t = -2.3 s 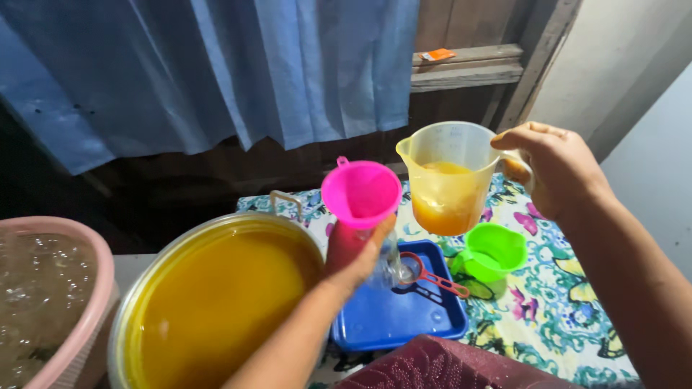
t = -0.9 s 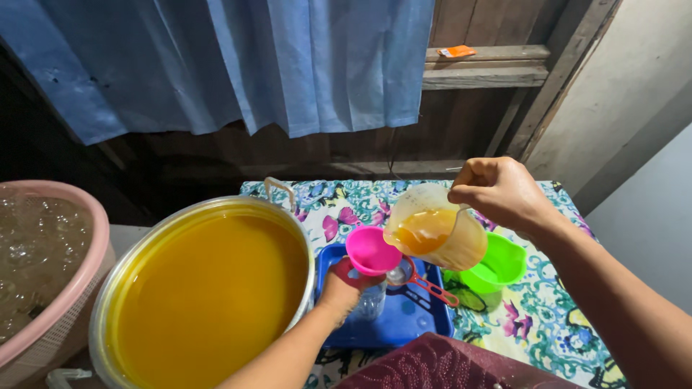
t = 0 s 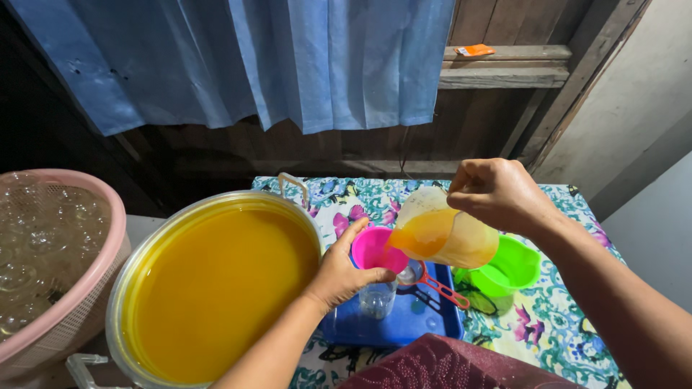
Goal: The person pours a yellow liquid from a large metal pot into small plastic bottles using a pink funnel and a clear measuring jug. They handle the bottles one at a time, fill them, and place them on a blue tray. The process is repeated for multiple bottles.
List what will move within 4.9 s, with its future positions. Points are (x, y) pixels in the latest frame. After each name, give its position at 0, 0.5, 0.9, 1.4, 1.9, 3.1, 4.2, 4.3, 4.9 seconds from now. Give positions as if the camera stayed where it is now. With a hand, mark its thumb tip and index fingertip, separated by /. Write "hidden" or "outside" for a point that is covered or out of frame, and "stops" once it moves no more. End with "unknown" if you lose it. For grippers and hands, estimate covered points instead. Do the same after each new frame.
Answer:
left hand: (392, 276)/(368, 219) (392, 279)/(365, 222) (385, 268)/(365, 221) (363, 241)/(360, 228) (362, 235)/(363, 230) (361, 236)/(364, 232) stops
right hand: (452, 200)/(457, 197) (452, 200)/(456, 195) (447, 200)/(454, 196) (448, 204)/(452, 198) (445, 209)/(448, 203) (441, 203)/(441, 197) stops

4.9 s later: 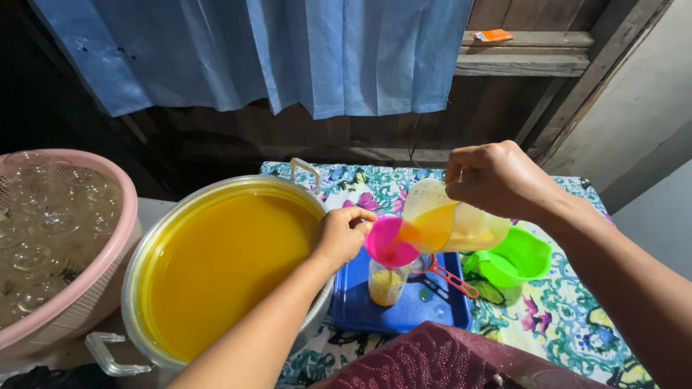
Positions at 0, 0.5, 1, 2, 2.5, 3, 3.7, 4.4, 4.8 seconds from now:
clear measuring jug: (452, 220) (452, 221) (452, 224) (451, 226) (448, 225) (446, 222) (439, 223) (432, 226) (390, 150)
left hand: (372, 225)/(375, 219) (372, 226)/(376, 220) (372, 226)/(375, 220) (372, 226)/(375, 220) (370, 226)/(374, 219) (371, 224)/(376, 218) (372, 225)/(376, 220) (367, 222)/(369, 217) (392, 179)/(388, 201)
right hand: (453, 190)/(455, 183) (453, 191)/(451, 183) (450, 192)/(448, 185) (447, 197)/(446, 189) (443, 195)/(441, 188) (443, 191)/(440, 186) (436, 199)/(432, 190) (431, 206)/(432, 199) (439, 141)/(437, 123)

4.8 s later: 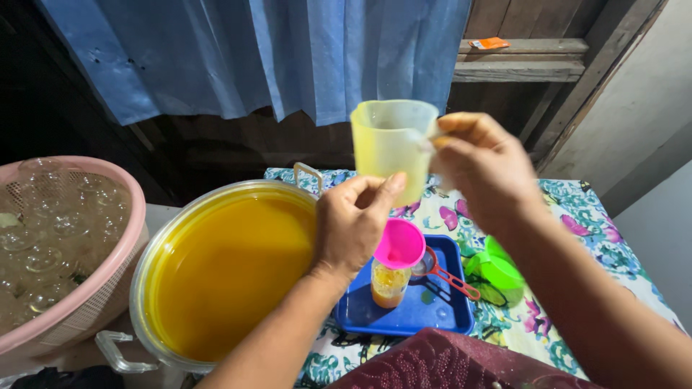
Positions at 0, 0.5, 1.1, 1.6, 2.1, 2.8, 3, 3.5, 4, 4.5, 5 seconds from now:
clear measuring jug: (393, 151) (345, 152) (252, 190) (243, 237) (270, 251) (299, 217) (316, 209) (342, 222) (345, 221) (348, 220) (351, 219)
left hand: (395, 179)/(391, 201) (333, 173)/(346, 180) (222, 159)/(213, 190) (255, 227)/(247, 222) (281, 236)/(268, 235) (279, 183)/(266, 200) (301, 173)/(289, 190) (341, 189)/(324, 200) (355, 190)/(337, 192) (364, 195)/(347, 194) (370, 196)/(355, 193)
right hand: (440, 143)/(437, 126) (346, 209)/(351, 202) (420, 184)/(423, 184) (413, 202)/(419, 202) (434, 197)/(437, 198) (438, 238)/(437, 237) (434, 239)/(432, 236) stops

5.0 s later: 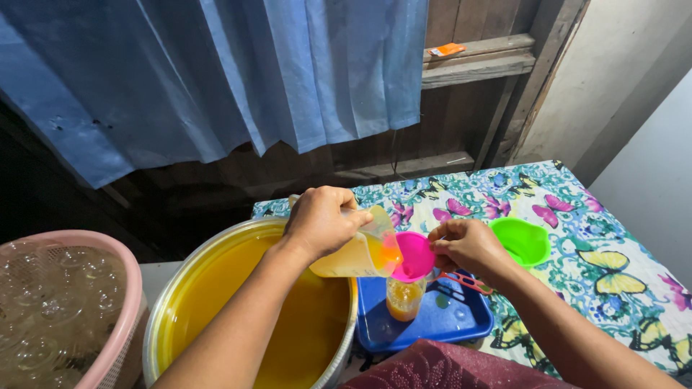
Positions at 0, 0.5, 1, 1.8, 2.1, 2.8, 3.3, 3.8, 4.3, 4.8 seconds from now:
left hand: (369, 218)/(354, 218) (373, 218)/(355, 215) (375, 217)/(356, 213) (379, 217)/(360, 213) (381, 217)/(361, 212) (383, 218)/(364, 212) (385, 218)/(366, 215) (387, 219)/(369, 216) (389, 218)/(371, 218) (392, 220)/(375, 221)

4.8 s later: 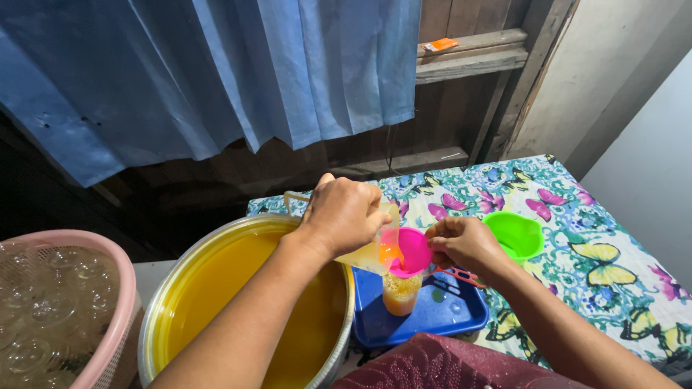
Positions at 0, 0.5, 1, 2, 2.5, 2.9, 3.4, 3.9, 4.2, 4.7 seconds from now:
clear measuring jug: (364, 238) (367, 239) (372, 240) (324, 234) (264, 263) (284, 292) (302, 265) (338, 230) (350, 229) (362, 234)
left hand: (388, 217)/(371, 218) (392, 217)/(375, 218) (397, 218)/(384, 220) (318, 204)/(305, 212) (276, 246)/(266, 248) (305, 270)/(292, 269) (287, 234)/(276, 247) (348, 199)/(331, 198) (375, 206)/(355, 202) (387, 212)/(368, 212)

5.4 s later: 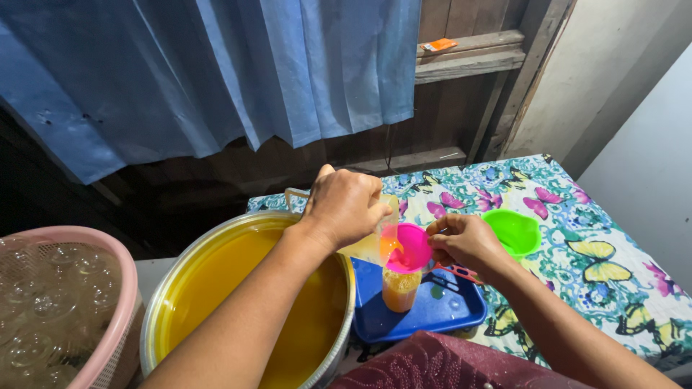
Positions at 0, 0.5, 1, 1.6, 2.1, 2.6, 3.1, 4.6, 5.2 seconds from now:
clear measuring jug: (364, 231) (369, 232) (369, 233) (360, 231) (318, 231) (320, 233) (320, 234) (292, 222) (277, 228)
pink funnel: (405, 247) (405, 247) (406, 248) (406, 248) (405, 241) (451, 245) (436, 289) stops
small clear plastic bottle: (400, 290) (400, 290) (400, 290) (400, 290) (400, 290) (400, 290) (400, 290) (359, 212) (354, 217)
left hand: (390, 210)/(371, 211) (394, 212)/(378, 212) (395, 211)/(379, 213) (373, 204)/(354, 207) (299, 200)/(291, 218) (302, 202)/(291, 222) (303, 203)/(290, 223) (272, 198)/(268, 215) (251, 205)/(247, 226)
right hand: (432, 239)/(428, 236) (431, 239)/(429, 235) (431, 239)/(429, 236) (433, 239)/(429, 235) (431, 231)/(429, 225) (478, 239)/(476, 233) (438, 266)/(439, 251) (354, 197)/(359, 182) (314, 176)/(315, 178)

